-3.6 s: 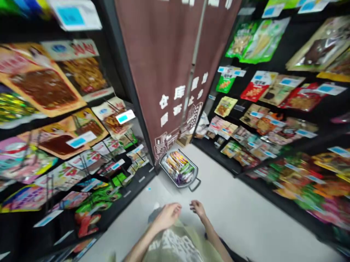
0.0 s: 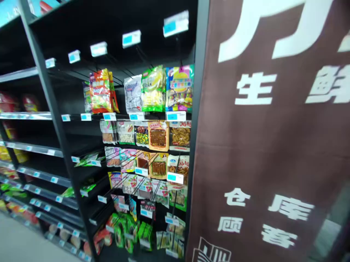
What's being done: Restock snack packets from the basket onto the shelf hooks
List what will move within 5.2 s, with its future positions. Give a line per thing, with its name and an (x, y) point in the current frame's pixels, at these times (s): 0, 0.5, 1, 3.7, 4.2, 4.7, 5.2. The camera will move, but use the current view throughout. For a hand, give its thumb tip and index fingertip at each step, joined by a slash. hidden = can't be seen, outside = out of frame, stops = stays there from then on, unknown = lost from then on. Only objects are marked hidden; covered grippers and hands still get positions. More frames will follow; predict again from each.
yellow and pink milk candy packet: hidden hidden hidden hidden outside (25, 258) (67, 232)

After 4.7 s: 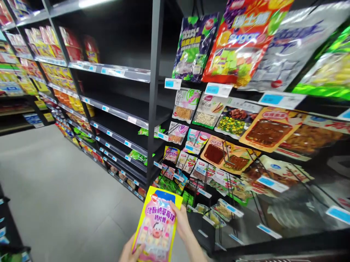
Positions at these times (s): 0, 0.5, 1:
yellow and pink milk candy packet: (157, 225) (166, 202) (162, 175)
left hand: (145, 245)/(147, 232) (154, 217)/(154, 206) (156, 204)/(161, 200)
right hand: (170, 203)/(169, 203) (171, 193)/(170, 197) (166, 171)/(165, 174)

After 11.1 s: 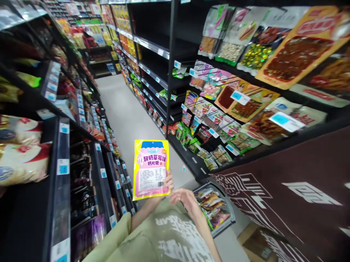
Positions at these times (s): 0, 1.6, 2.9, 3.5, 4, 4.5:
yellow and pink milk candy packet: (151, 169) (130, 140) (164, 103) (169, 103) (172, 100) (171, 100)
left hand: (161, 170)/(167, 177) (123, 140)/(126, 144) (152, 106)/(154, 105) (135, 110)/(138, 112) (147, 108)/(149, 110) (153, 108)/(154, 111)
right hand: (187, 192)/(172, 195) (141, 133)/(138, 135) (169, 100)/(169, 104) (172, 99)/(172, 104) (176, 97)/(174, 101) (176, 98)/(174, 102)

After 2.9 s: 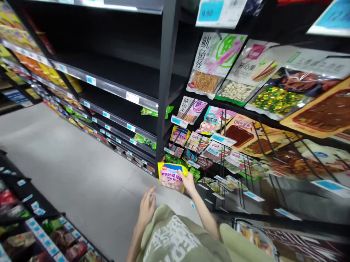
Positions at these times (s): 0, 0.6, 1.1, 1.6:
yellow and pink milk candy packet: (172, 177) (170, 162) (170, 154) (168, 154)
left hand: (154, 194)/(156, 186) (115, 202)/(120, 200) (137, 188)/(141, 187) (149, 185)/(151, 185)
right hand: (178, 170)/(179, 174) (173, 158)/(174, 162) (175, 151)/(173, 154) (174, 150)/(172, 153)

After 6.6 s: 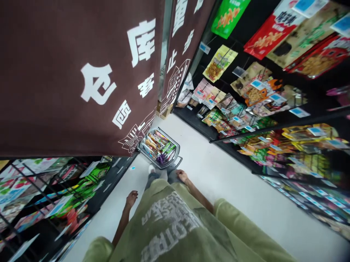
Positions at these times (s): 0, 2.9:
left hand: (137, 194)/(138, 193) (165, 168)/(161, 163)

